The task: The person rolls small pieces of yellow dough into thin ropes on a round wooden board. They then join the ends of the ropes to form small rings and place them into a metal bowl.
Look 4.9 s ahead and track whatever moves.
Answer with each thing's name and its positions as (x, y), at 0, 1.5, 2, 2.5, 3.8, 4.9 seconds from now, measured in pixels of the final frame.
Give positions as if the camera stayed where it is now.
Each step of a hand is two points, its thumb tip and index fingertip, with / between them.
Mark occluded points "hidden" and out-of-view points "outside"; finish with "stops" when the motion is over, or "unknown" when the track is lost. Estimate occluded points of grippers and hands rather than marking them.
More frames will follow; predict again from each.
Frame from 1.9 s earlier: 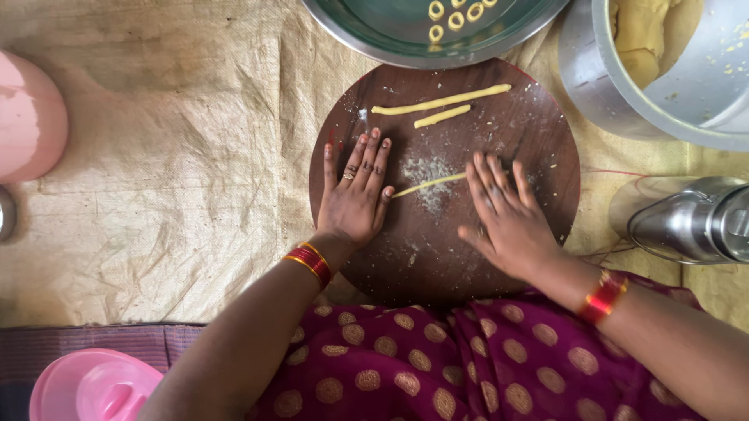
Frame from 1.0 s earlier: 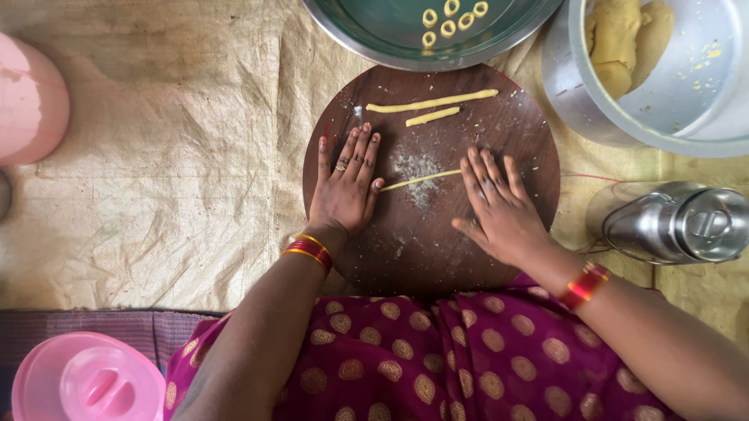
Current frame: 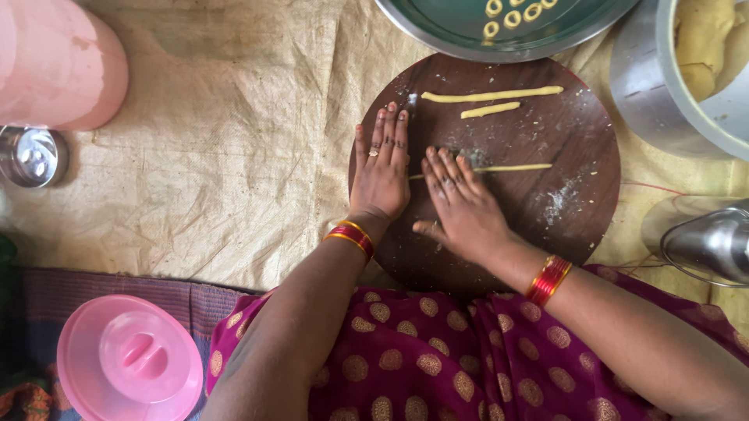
left hand: (403, 160)/(398, 113) (416, 143)/(407, 98) (417, 149)/(405, 98) (415, 171)/(409, 102) (419, 184)/(411, 100) (447, 199)/(453, 147)
right hand: (413, 225)/(427, 159) (400, 224)/(421, 165) (399, 237)/(423, 174) (416, 228)/(440, 164) (579, 157)/(615, 151) (498, 210)/(527, 144)

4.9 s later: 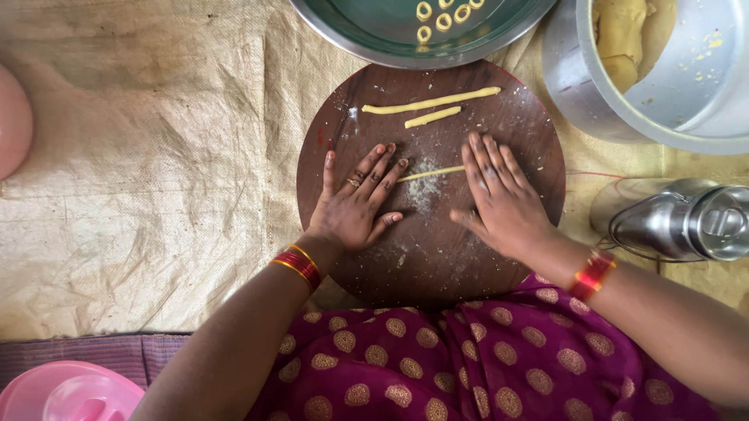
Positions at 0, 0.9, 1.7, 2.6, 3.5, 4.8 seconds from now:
left hand: (402, 213)/(401, 160) (399, 213)/(394, 158) (384, 200)/(373, 143) (380, 205)/(371, 141) (443, 216)/(397, 173) (427, 211)/(374, 171)
right hand: (453, 217)/(471, 151) (462, 215)/(479, 150) (404, 246)/(411, 172) (393, 243)/(397, 173) (450, 208)/(479, 156) (461, 202)/(490, 148)

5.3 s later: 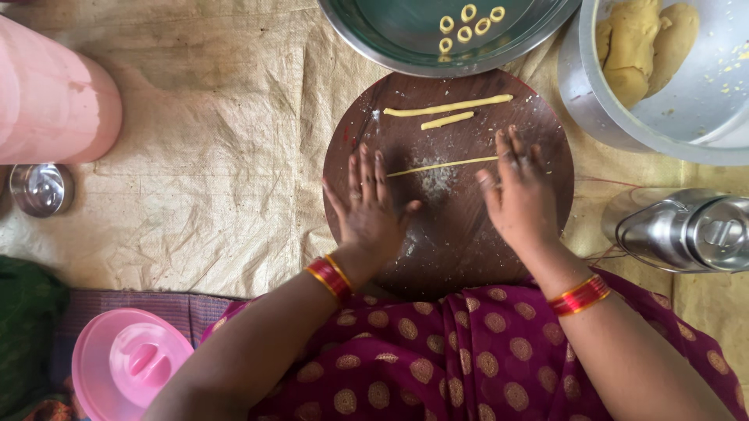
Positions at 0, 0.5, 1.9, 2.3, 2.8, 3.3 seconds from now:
left hand: (415, 201)/(380, 154) (359, 188)/(367, 187) (411, 204)/(388, 150) (412, 207)/(387, 150) (410, 207)/(385, 150) (406, 203)/(370, 143)
right hand: (483, 171)/(500, 134) (493, 165)/(494, 153) (461, 221)/(493, 168) (465, 216)/(496, 166) (474, 214)/(507, 166) (481, 212)/(513, 164)

